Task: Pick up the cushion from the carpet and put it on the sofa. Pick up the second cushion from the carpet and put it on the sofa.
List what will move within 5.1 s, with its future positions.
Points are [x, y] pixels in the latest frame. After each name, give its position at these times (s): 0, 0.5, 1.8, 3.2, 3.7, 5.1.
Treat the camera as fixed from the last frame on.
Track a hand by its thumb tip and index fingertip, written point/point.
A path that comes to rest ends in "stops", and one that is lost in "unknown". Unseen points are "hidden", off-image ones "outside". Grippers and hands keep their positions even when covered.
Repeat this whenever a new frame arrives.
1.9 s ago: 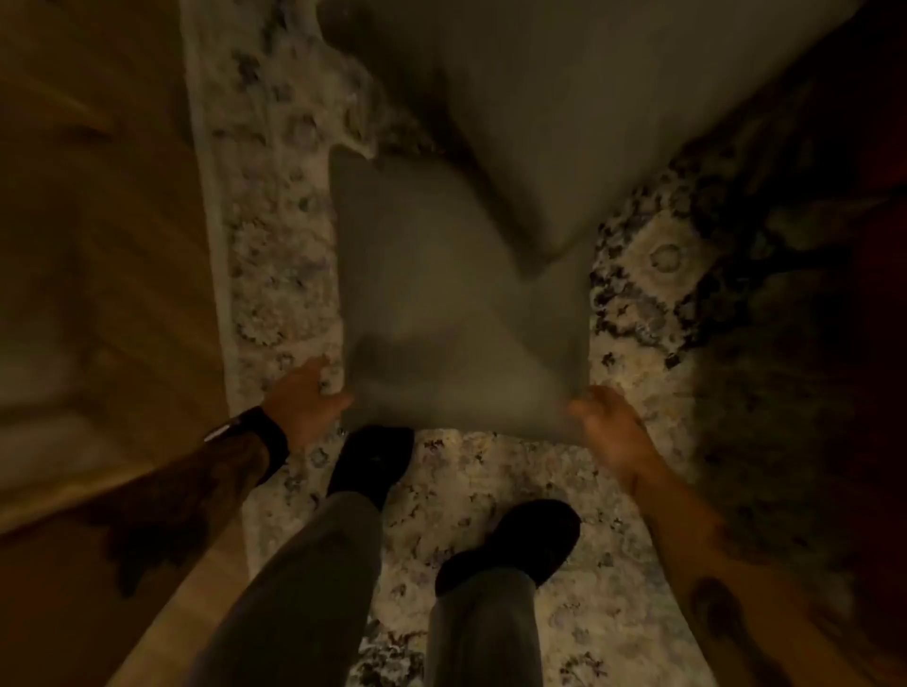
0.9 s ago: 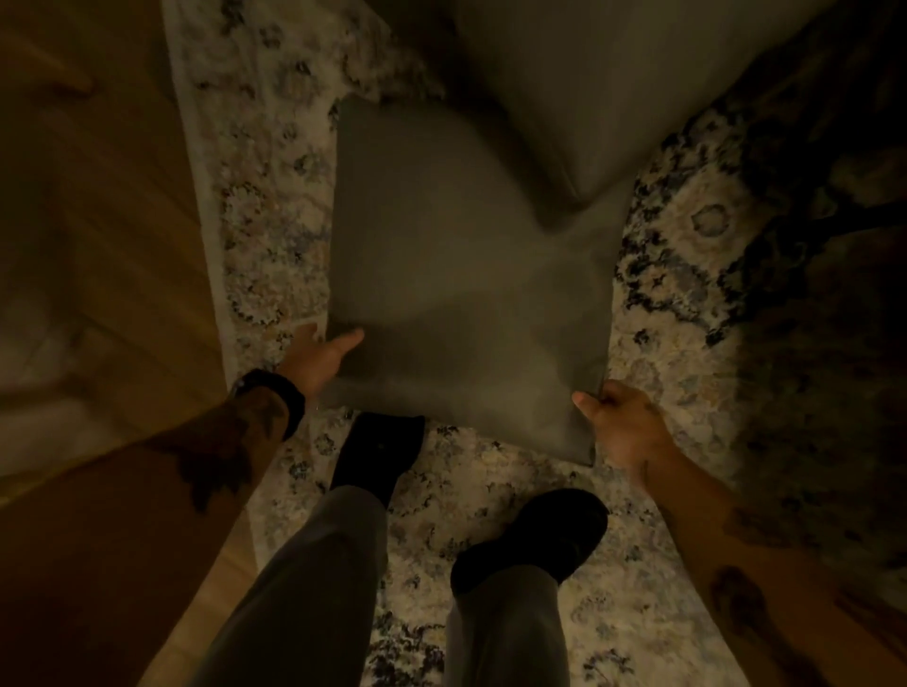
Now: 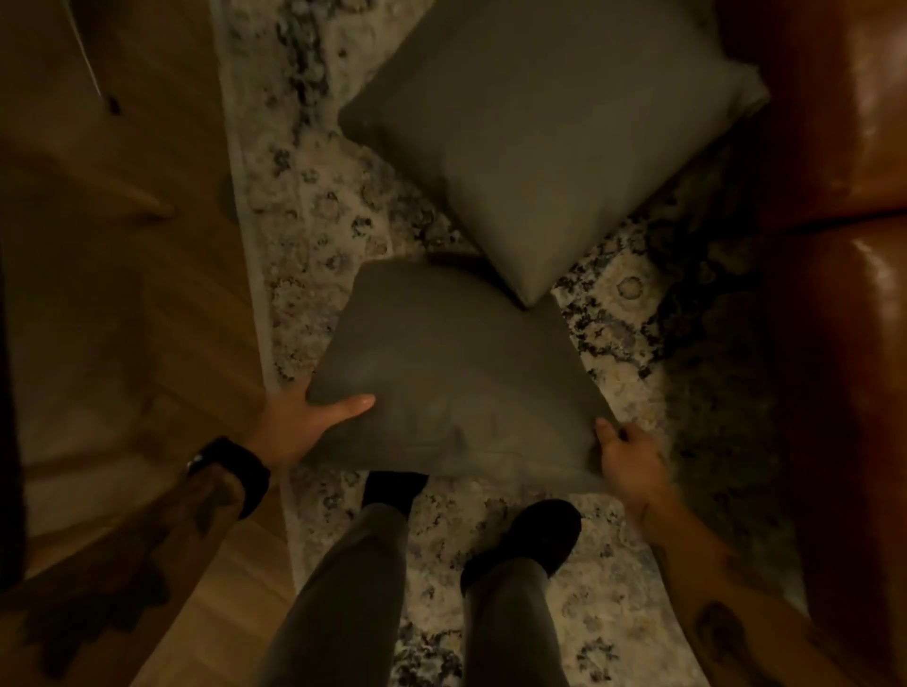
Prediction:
gray square cushion: [453, 380] [593, 371] outside outside stops
gray square cushion: [553, 113] [553, 113] [553, 113] [553, 113] [553, 113] [561, 66]
left hand: [374, 403]/[361, 384] [409, 113]/[367, 141] unknown
right hand: [601, 414]/[602, 428] outside unknown

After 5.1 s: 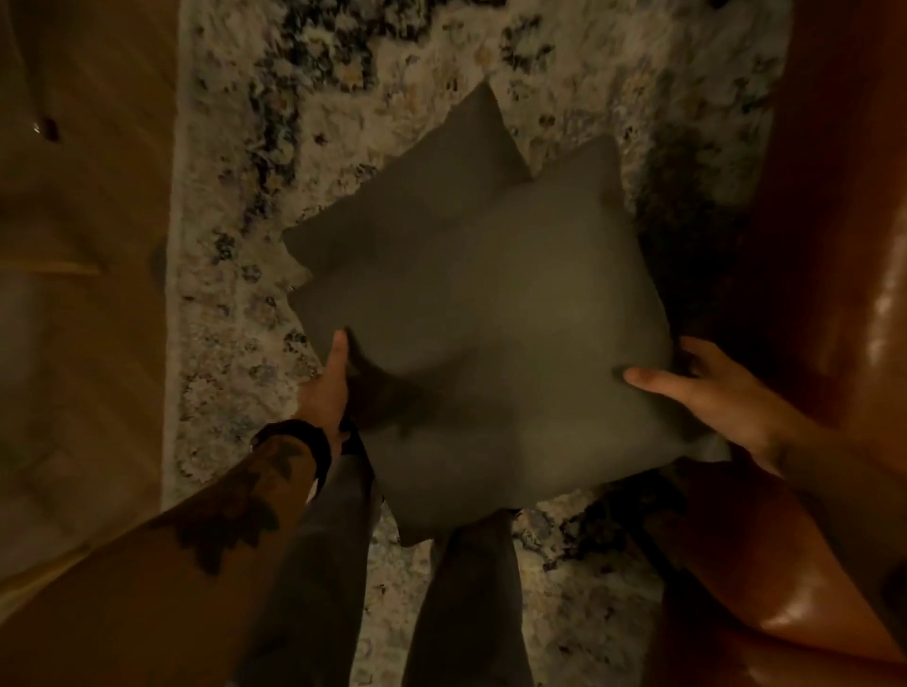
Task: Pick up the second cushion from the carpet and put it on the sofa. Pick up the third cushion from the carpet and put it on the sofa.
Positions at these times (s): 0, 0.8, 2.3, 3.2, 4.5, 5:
gray square cushion: [503, 347] hidden outside hidden hidden hidden
gray square cushion: [411, 198] [411, 198] [411, 198] [411, 198] [447, 251] outside
right hand: [626, 366]/[661, 337] outside outside outside [596, 239]/[616, 239] unknown

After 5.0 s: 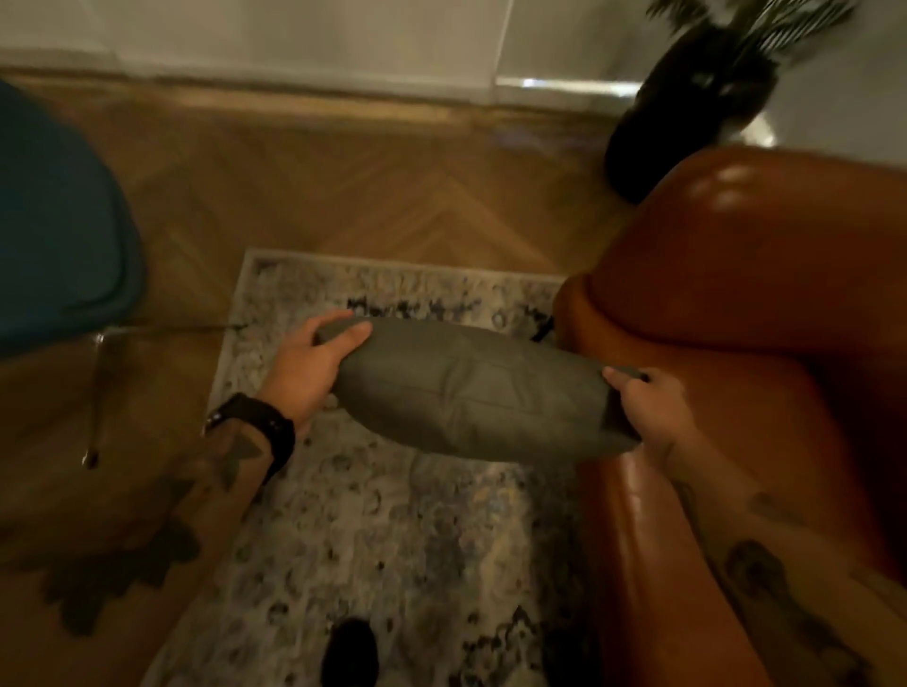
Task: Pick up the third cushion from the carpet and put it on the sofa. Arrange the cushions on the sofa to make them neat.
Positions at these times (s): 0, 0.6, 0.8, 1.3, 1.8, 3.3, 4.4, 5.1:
gray square cushion: [475, 392] outside outside outside outside outside outside outside
left hand: [365, 316]/[358, 309] outside outside outside outside outside outside outside
right hand: [605, 367]/[608, 381] outside outside outside outside outside outside outside

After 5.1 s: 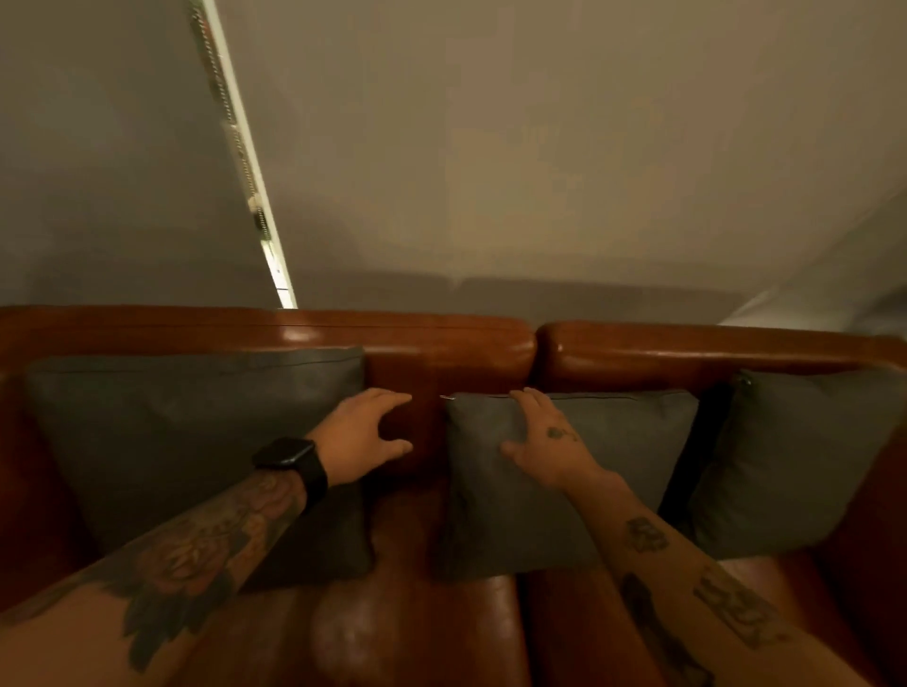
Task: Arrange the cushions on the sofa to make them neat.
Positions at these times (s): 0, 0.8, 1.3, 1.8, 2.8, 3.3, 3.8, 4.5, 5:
gray square cushion: [567, 482] [566, 487] [597, 490] [571, 422] [515, 448] stops
left hand: [412, 445]/[408, 393] [484, 441]/[486, 412] [542, 451]/[525, 395] [499, 424]/[461, 379] [501, 474]/[509, 376] [494, 442]/[519, 363] [504, 416]/[499, 346] [646, 476]/[633, 398] [739, 486]/[700, 436]
right hand: [499, 444]/[514, 391] [530, 472]/[535, 405] [548, 438]/[546, 426] [690, 365]/[678, 348] [549, 481]/[568, 379] [550, 457]/[563, 369] [614, 445]/[634, 371] [776, 516]/[787, 432] [797, 419]/[798, 378]

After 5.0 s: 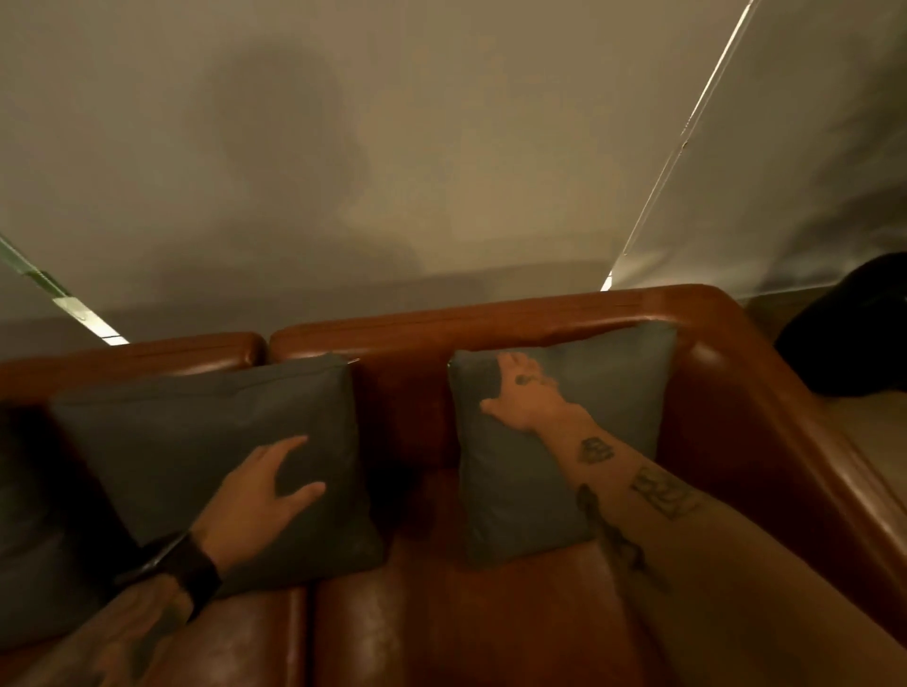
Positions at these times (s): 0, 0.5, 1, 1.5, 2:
gray square cushion: [564, 436] [554, 438] [552, 441] [536, 423] [535, 421]
left hand: [321, 491]/[306, 440] [442, 436]/[426, 390] [497, 397]/[472, 347] [478, 382]/[462, 357] [529, 441]/[533, 350]
right hand: [478, 400]/[501, 353] [483, 413]/[488, 356] [616, 394]/[625, 327] [612, 380]/[647, 348] [556, 448]/[557, 354]

